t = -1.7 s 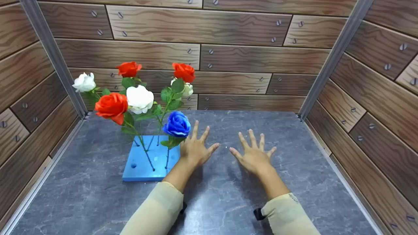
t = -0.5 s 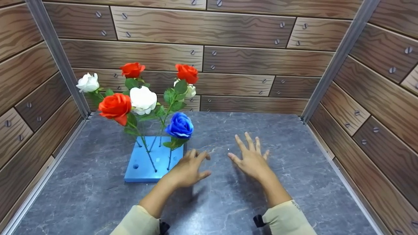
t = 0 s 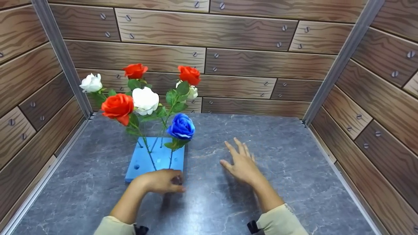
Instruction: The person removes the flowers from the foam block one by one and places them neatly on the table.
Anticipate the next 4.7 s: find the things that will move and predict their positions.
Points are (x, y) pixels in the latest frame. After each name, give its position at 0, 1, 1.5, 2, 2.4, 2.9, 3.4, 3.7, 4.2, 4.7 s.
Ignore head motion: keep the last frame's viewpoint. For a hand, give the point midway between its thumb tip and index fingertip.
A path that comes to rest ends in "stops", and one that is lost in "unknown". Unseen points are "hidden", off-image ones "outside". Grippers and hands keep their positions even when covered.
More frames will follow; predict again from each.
blue rose: (181, 131) (181, 131) (181, 131) (181, 131) (181, 132) (186, 130) (188, 127) (185, 124) (188, 110) (191, 111)
left hand: (191, 189) (153, 167) stops
right hand: (228, 153) (202, 156) (186, 160) (177, 166) (176, 167) (177, 166) (178, 165) (178, 163) (180, 156) (185, 156)

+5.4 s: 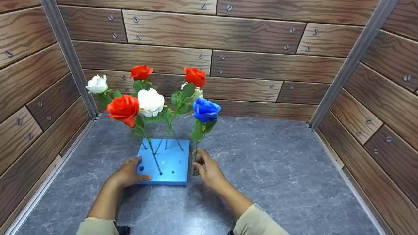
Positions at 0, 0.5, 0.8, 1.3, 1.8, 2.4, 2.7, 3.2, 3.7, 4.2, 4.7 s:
blue rose: (206, 114) (218, 110) (222, 108) (223, 109) (218, 110) (212, 120) (206, 126) (204, 132) stops
right hand: (199, 160) (208, 158) (212, 159) (215, 159) (215, 159) (212, 165) (211, 168) (210, 169) (210, 170) (211, 169) (205, 163)

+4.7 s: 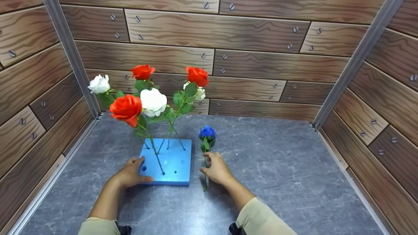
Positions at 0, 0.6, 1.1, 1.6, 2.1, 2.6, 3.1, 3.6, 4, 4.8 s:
large white rose: (153, 106) (153, 106) (153, 106) (153, 106) (156, 108) (166, 109) (173, 105) (191, 100) (180, 93) (203, 86)
right hand: (207, 164) (197, 153) (190, 150) (187, 149) (188, 149) (189, 149) (190, 147) (191, 147) (194, 145) (203, 149)

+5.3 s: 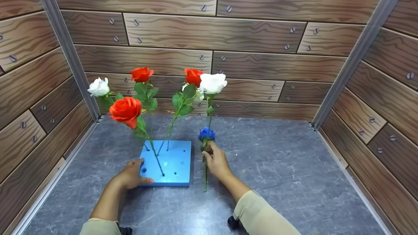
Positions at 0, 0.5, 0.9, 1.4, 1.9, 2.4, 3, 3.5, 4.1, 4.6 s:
large white rose: (212, 87) (225, 86) (226, 87) (228, 88) (236, 90) (240, 90) (241, 96) (238, 103) (234, 113) (230, 122)
right hand: (209, 151) (214, 152) (216, 154) (222, 154) (226, 157) (229, 158) (232, 162) (234, 166) (235, 170) (235, 173)

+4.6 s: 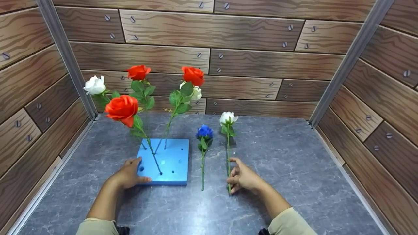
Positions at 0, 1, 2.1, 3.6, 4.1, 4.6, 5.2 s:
large white rose: (228, 120) (222, 126) (219, 126) stops
right hand: (233, 171) (230, 175) (227, 174) (182, 160) (166, 164) (163, 163) (162, 166)

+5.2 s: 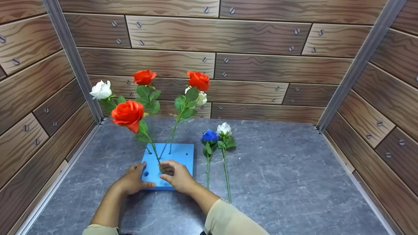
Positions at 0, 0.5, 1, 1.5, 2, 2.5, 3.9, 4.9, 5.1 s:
large red rose: (129, 117) (130, 118) (138, 124) (161, 110) (171, 103) (180, 97) (197, 95) (222, 97) (222, 97)
right hand: (167, 171) (166, 174) (167, 174) (170, 170) (177, 165) (188, 164) (206, 166) (224, 168) (226, 169)

